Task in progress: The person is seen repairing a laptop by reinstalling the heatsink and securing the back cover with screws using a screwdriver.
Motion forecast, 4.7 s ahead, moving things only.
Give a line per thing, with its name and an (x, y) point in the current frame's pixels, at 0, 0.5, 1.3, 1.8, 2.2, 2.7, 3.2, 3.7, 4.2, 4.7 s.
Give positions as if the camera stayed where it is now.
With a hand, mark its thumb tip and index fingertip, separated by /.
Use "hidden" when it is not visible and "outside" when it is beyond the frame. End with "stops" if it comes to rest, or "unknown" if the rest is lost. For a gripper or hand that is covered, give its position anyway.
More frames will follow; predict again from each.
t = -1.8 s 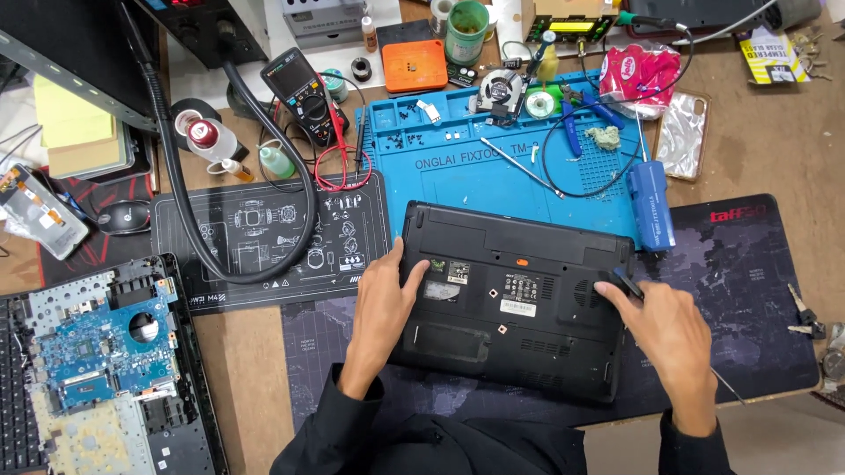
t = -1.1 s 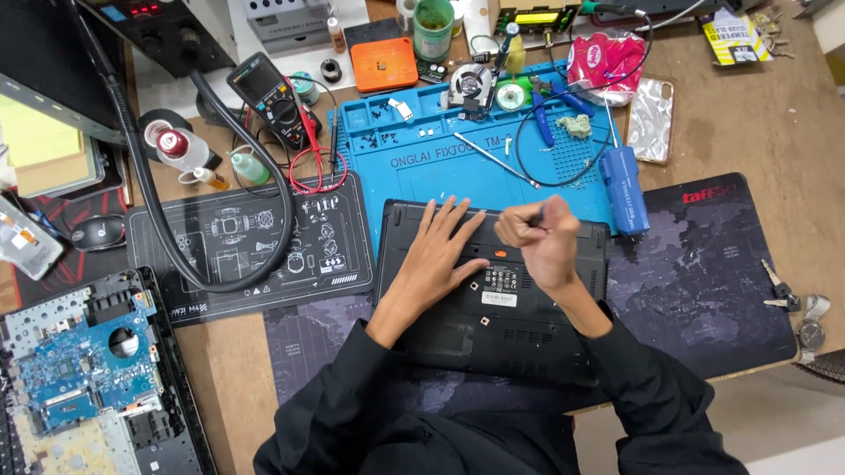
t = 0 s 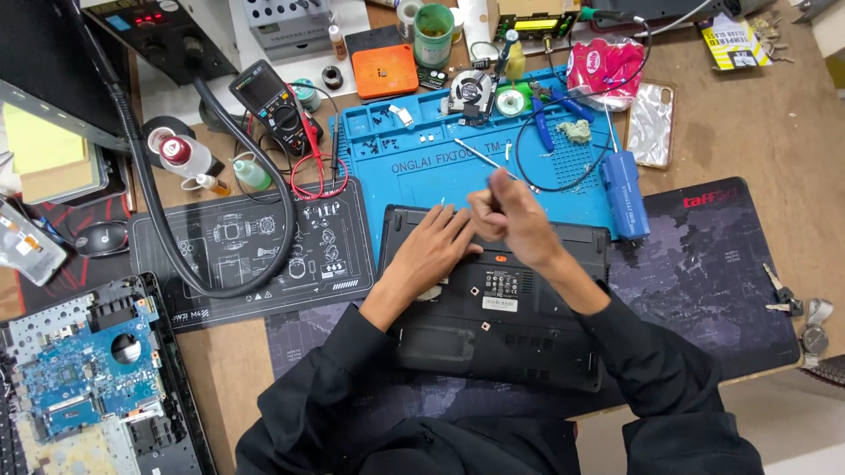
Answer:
laptop battery pack: (475, 231) (496, 215) (519, 167) (509, 173) (512, 179) stops
dark blue-handled precision screwdriver: (494, 201) (556, 238) (573, 191) (535, 187) (427, 145) (427, 135) (451, 159) (475, 186) (471, 193) (468, 194)
left hand: (483, 245)/(474, 220) (488, 200)/(476, 204) (520, 142)/(502, 145) (432, 139)/(433, 133) (369, 129)/(369, 126) (378, 122)/(378, 122) (376, 127)/(376, 131) (387, 210)/(374, 205) (376, 219)/(366, 213) (379, 223)/(372, 216)
right hand: (498, 169)/(502, 225) (515, 235)/(516, 201) (529, 192)/(540, 156) (506, 185)/(514, 156) (418, 153)/(410, 135) (418, 142)/(418, 127) (442, 162)/(442, 148) (483, 182)/(491, 171) (479, 190)/(488, 179) (478, 190)/(489, 181)

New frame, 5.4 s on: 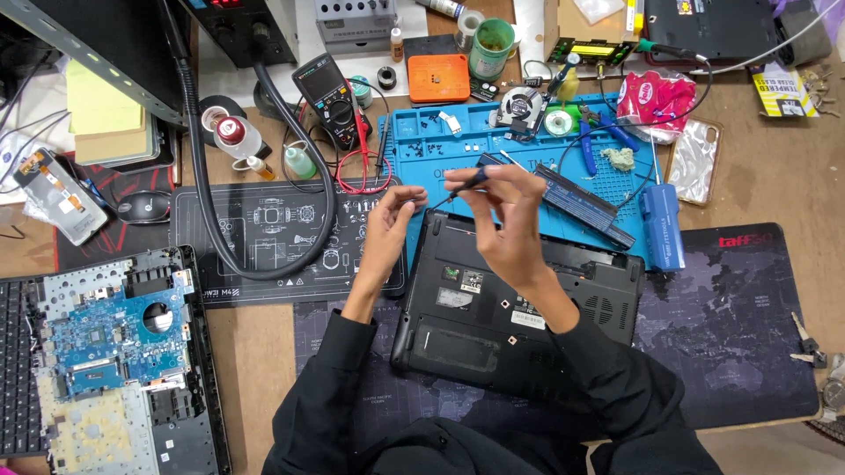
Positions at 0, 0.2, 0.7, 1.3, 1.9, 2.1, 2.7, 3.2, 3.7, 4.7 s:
dark blue-handled precision screwdriver: (463, 186) (448, 187) (437, 185) (436, 185) (437, 190) (428, 185) (432, 185) (435, 191) (436, 190) (578, 254)
left hand: (412, 202)/(423, 187) (408, 206)/(421, 190) (412, 210)/(424, 192) (416, 212)/(428, 194) (416, 212)/(428, 197) (416, 212)/(429, 197) (418, 212)/(431, 198) (417, 213)/(429, 201) (417, 213)/(432, 200) (528, 234)/(516, 233)
right hand: (466, 192)/(492, 168) (454, 193)/(466, 168) (441, 178)/(446, 155) (442, 178)/(444, 164) (427, 190)/(439, 176) (421, 184)/(424, 166) (435, 181)/(434, 163) (428, 192)/(444, 184) (433, 189)/(439, 184) (561, 255)/(566, 246)

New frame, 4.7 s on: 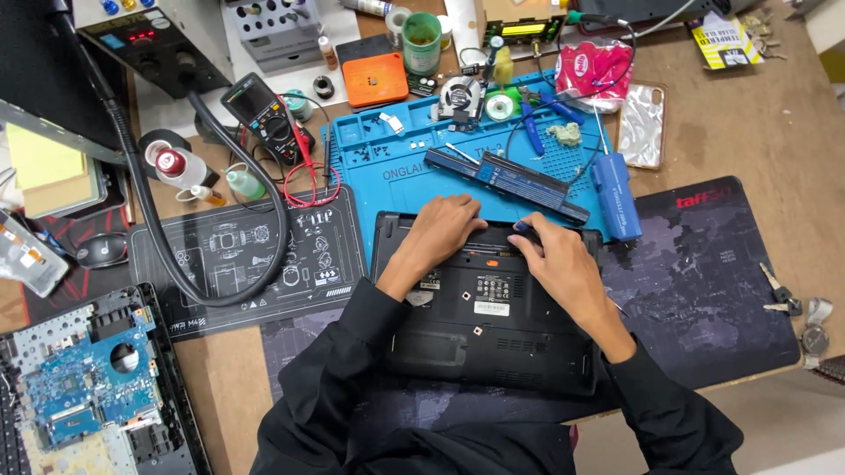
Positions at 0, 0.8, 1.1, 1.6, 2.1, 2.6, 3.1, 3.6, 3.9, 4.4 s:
black laptop: (486, 303) (405, 259) (385, 256) (401, 252) (429, 270) (453, 287) (450, 300) (444, 295) stops
dark blue-handled precision screwdriver: (531, 235) (563, 274) (560, 271) (566, 241) (555, 176) (463, 158) (417, 164) (412, 145) (409, 131) (403, 128)
left hand: (484, 222)/(472, 222) (379, 189)/(362, 194) (339, 189)/(330, 197) (305, 234)/(309, 240) (345, 298)/(346, 295) (413, 345)/(427, 380) (414, 350)/(434, 385) (395, 318)/(397, 347) (384, 236)/(391, 250) (364, 151)/(366, 150)
right hand: (514, 238)/(519, 229) (521, 296)/(523, 262) (511, 293)/(505, 245) (543, 207)/(529, 196) (515, 158)/(511, 138) (420, 165)/(418, 158) (393, 192)/(396, 187) (408, 161)/(388, 145) (395, 133)/(378, 111) (394, 129)/(387, 118)

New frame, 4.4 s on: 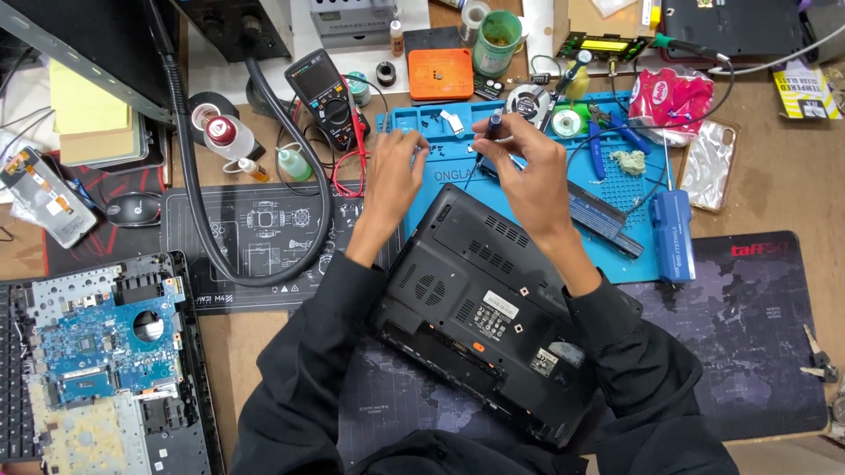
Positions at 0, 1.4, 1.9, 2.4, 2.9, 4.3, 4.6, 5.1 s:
dark blue-handled precision screwdriver: (487, 139) (539, 186) (523, 192) (526, 185) (455, 209) (440, 206) stops
left hand: (424, 150)/(426, 149) (423, 183)/(423, 175) (425, 209)/(427, 197) (440, 230)/(442, 211) (419, 223)/(431, 203) (433, 238)/(438, 217) stops
right hand: (478, 137)/(472, 125) (556, 182)/(553, 170) (553, 184)/(551, 172) (539, 177)/(596, 134) (462, 207)/(472, 190) (440, 205)/(456, 198) (447, 200)/(454, 195) (446, 203)/(450, 187)

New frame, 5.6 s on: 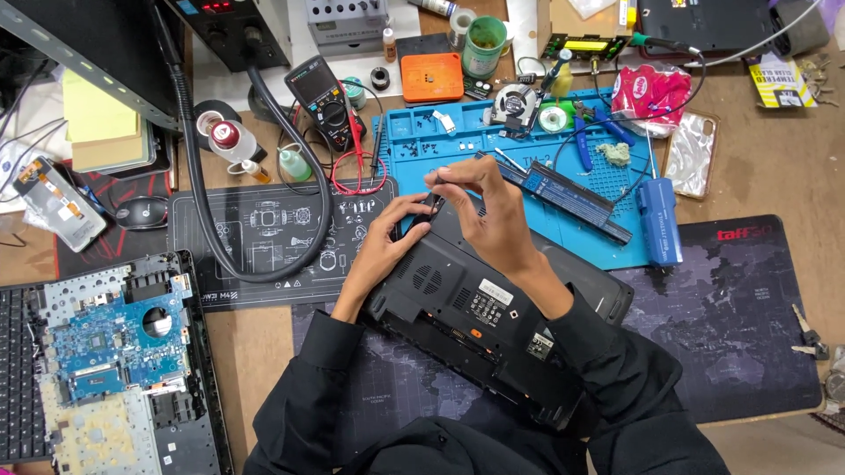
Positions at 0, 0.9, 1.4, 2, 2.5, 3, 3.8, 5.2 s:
black laptop: (491, 300) (491, 300) (493, 303) (501, 305) (502, 305) (507, 304) (445, 290) (429, 303)
dark blue-handled precision screwdriver: (436, 189) (436, 192) (492, 200) (624, 285) (627, 329) (638, 332) (563, 216) (538, 158)
left hand: (430, 226)/(434, 209) (431, 224)/(436, 209) (430, 225)/(436, 207) (465, 215)/(443, 184) (459, 215)/(434, 186) (462, 219)/(438, 174) (353, 253)/(336, 239) (378, 249)/(353, 239)
right hand: (442, 185)/(442, 176) (435, 194)/(435, 190) (481, 190)/(500, 179) (591, 292)/(616, 279) (599, 322)/(623, 360) (595, 313)/(613, 330) (525, 218)/(553, 233) (527, 160)/(511, 162)

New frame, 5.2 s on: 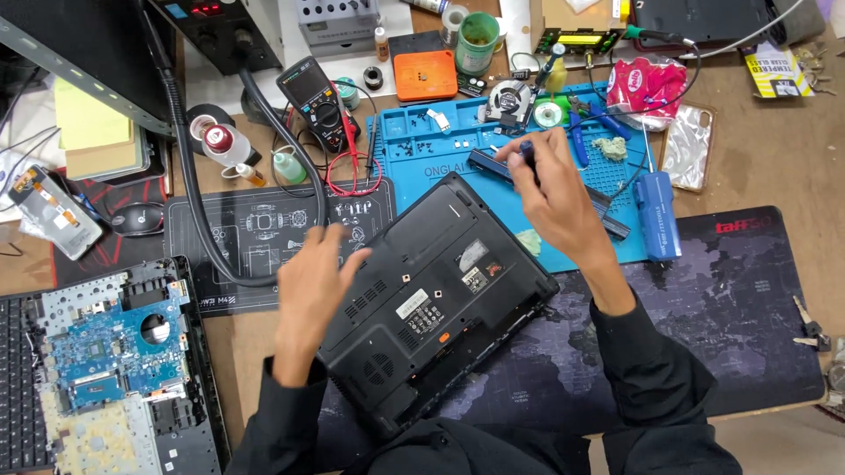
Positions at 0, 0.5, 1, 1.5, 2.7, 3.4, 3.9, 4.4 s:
dark blue-handled precision screwdriver: (528, 156) (477, 148) (470, 152) (480, 152) (496, 154) (499, 162) (529, 155) (518, 172)
left hand: (371, 250)/(346, 240) (409, 151)/(407, 156) (411, 122)/(416, 119) (411, 125)/(415, 124) (405, 173)/(402, 163) (415, 178)/(416, 169) (433, 182)/(433, 158) (483, 219)/(476, 192)
right hand: (517, 158)/(502, 160) (463, 147)/(459, 151) (458, 154)/(455, 158) (469, 151)/(466, 154) (510, 151)/(514, 138) (512, 158)/(513, 150) (556, 151)/(612, 118) (526, 173)/(549, 145)

